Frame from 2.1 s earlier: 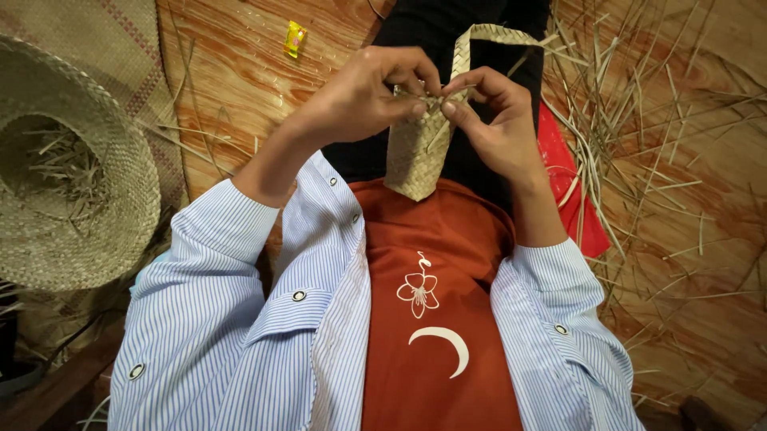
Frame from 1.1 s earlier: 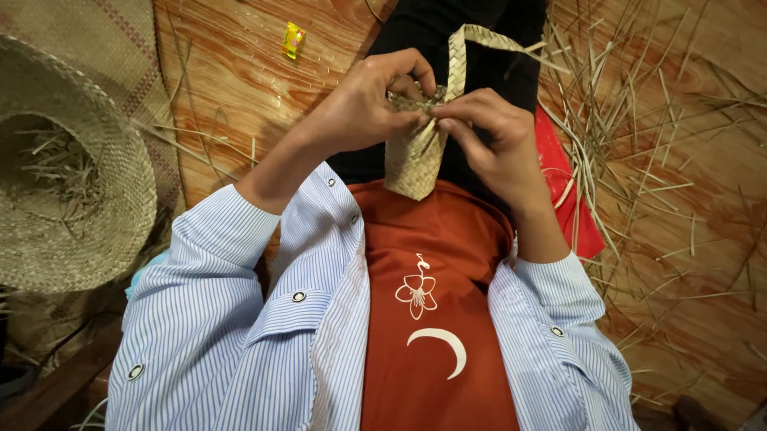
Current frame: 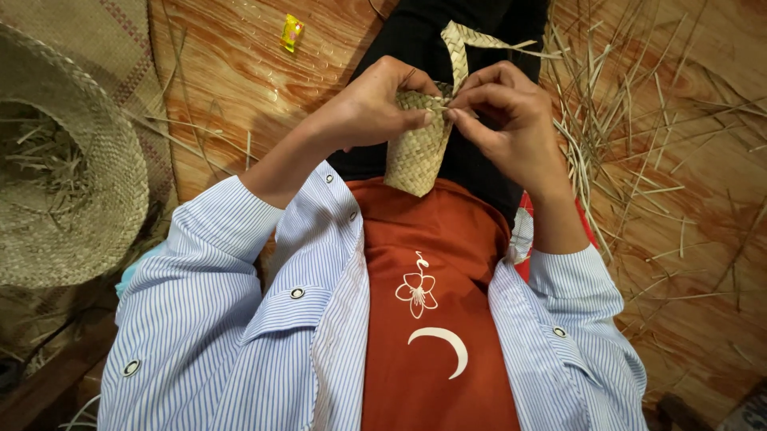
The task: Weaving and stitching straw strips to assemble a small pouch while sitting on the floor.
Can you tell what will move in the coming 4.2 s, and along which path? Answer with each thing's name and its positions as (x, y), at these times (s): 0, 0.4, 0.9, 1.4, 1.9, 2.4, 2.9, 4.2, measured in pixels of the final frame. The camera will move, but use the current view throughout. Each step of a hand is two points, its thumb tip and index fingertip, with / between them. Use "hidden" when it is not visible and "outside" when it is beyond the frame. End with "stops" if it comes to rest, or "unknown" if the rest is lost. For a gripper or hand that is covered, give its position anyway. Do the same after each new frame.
small woven straw pouch with braided strap: (418, 142) (419, 143) (435, 137) (446, 138) (452, 123) (454, 124) (443, 136) (423, 138)
thin pink weaving tool: hidden hidden (326, 159) (338, 143) (351, 159) (351, 157) (348, 146) hidden
left hand: (433, 119)/(436, 115) (434, 116)/(442, 98) (411, 136)/(424, 130) (428, 126)/(426, 133) (436, 124)/(434, 143) (442, 124)/(437, 137) (440, 116)/(438, 118) (430, 115)/(445, 87)
right hand: (446, 111)/(452, 106) (450, 108)/(458, 114) (460, 110)/(452, 89) (456, 110)/(451, 89) (459, 109)/(451, 78) (468, 105)/(460, 82) (466, 106)/(461, 80) (460, 110)/(466, 108)

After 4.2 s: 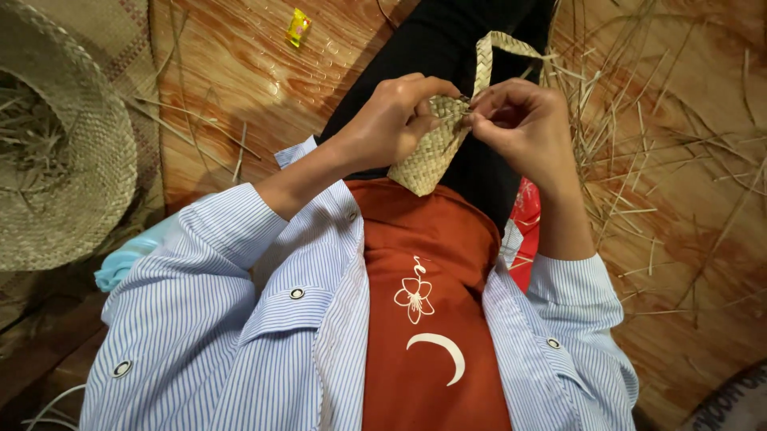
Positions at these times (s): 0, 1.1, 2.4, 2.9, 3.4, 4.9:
small woven straw pouch with braided strap: (430, 144) (429, 147) (432, 150) (445, 147) (453, 138) (457, 148)
left hand: (438, 122)/(457, 96) (444, 109)/(442, 111) (443, 116)/(443, 118) (441, 125)/(446, 121) (452, 145)/(438, 143) (443, 151)/(440, 138)
right hand: (468, 120)/(475, 118) (465, 115)/(463, 110) (462, 123)/(460, 116) (466, 145)/(471, 91) (461, 145)/(471, 116) (466, 136)/(469, 112)

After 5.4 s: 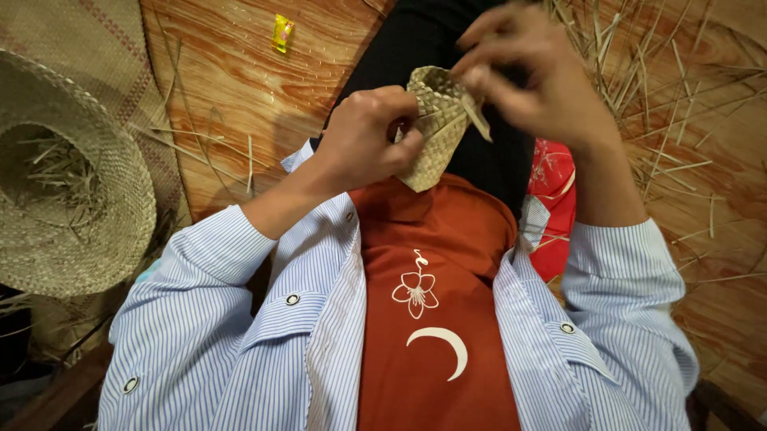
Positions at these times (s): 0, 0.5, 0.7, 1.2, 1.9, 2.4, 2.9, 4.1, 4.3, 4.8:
small woven straw pouch with braided strap: (435, 129) (430, 127) (430, 129) (431, 128) (432, 86) (461, 119) (458, 131) (432, 109) (426, 105) (425, 114)
thin pink weaving tool: hidden hidden hidden hidden hidden (343, 86) hidden hidden hidden (326, 117)
left hand: (412, 132)/(403, 134) (404, 124)/(395, 122) (405, 106)/(403, 99) (429, 94)/(430, 86) (427, 45)/(400, 47) (484, 77)/(468, 54) (426, 86)/(445, 79) (421, 78)/(421, 81) (412, 64)/(411, 76) (426, 90)/(422, 88)
right hand: (464, 75)/(456, 76) (458, 91)/(477, 108) (453, 98)/(465, 99) (462, 103)/(464, 92) (470, 77)/(476, 68) (498, 46)/(484, 39) (490, 67)/(476, 60) (490, 82)/(479, 84) (490, 82)/(498, 116) (444, 89)/(449, 70)

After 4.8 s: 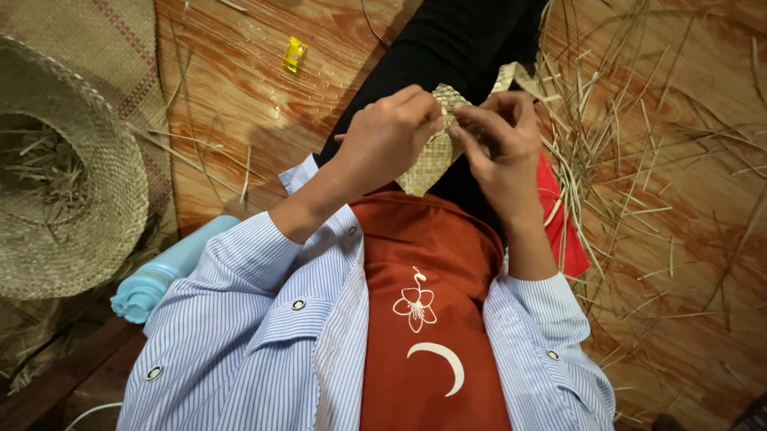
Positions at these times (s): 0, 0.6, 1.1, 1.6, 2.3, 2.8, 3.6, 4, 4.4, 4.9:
small woven straw pouch with braided strap: (434, 144) (472, 143) (475, 145) (470, 147) (451, 154) (446, 152) (452, 158) (452, 154) (457, 150) (456, 157)
thin pink weaving tool: (340, 138) (362, 152) (385, 109) (386, 97) (376, 99) (369, 100) (379, 102) (373, 109) (370, 122) (367, 138)
left hand: (436, 123)/(433, 120) (452, 143)/(450, 128) (460, 123)/(469, 126) (461, 120)/(460, 133) (485, 102)/(480, 103) (441, 126)/(445, 128) (452, 118)/(476, 114) (458, 118)/(452, 119) (457, 123)/(445, 125) (470, 136)/(463, 132)
right hand: (453, 124)/(460, 107) (525, 123)/(528, 108) (505, 128)/(536, 110) (492, 127)/(518, 113) (469, 131)/(476, 124) (467, 128)/(476, 123) (466, 140)/(483, 127) (466, 137)/(483, 127) (482, 140)/(490, 122) (484, 135)/(495, 112)

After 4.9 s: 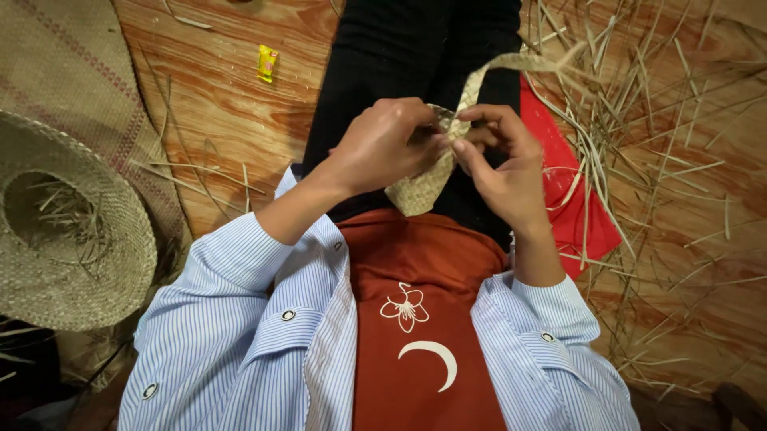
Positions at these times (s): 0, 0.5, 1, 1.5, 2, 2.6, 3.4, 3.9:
small woven straw pouch with braided strap: (427, 166) (443, 154) (435, 157) (428, 158) (426, 157) (417, 169) (426, 162) (447, 154)
thin pink weaving tool: (333, 157) (333, 173) (330, 148) (325, 150) (323, 152) (321, 146) hidden hidden
left hand: (441, 140)/(433, 135) (442, 164)/(422, 164) (424, 138)/(415, 136) (418, 141)/(410, 142) (413, 142)/(405, 143) (422, 138)/(423, 116) (414, 143)/(421, 155) (453, 168)/(449, 161)
right hand: (453, 139)/(460, 113) (471, 129)/(470, 118) (455, 131)/(459, 116) (451, 137)/(450, 120) (450, 132)/(468, 114) (438, 140)/(460, 108) (437, 137)/(447, 130) (463, 140)/(483, 139)

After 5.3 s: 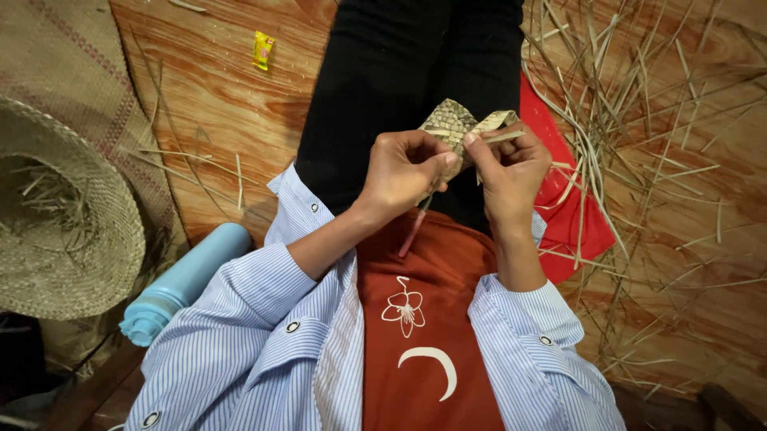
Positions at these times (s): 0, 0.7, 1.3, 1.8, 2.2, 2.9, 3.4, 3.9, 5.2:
small woven straw pouch with braided strap: (447, 136) (447, 140) (448, 141) (447, 141) (446, 139) (445, 128) (443, 122) (438, 120) (440, 131)
thin pink weaving tool: (415, 229) (406, 222) (397, 232) (400, 236) (404, 220) (347, 167) (360, 152) (352, 156) (344, 154)
left hand: (453, 155)/(453, 149) (446, 162)/(438, 150) (444, 168)/(430, 147) (444, 166)/(419, 149) (437, 162)/(409, 149) (451, 150)/(444, 155) (449, 143)/(454, 146) (443, 140)/(450, 139) (435, 141)/(440, 139)
right hand: (466, 132)/(481, 135) (470, 136)/(487, 138) (471, 137)/(489, 139) (468, 139)/(487, 143) (469, 137)/(486, 139) (461, 137)/(477, 137) (462, 140)/(472, 137) (455, 134)/(467, 133) (452, 140)/(461, 133)

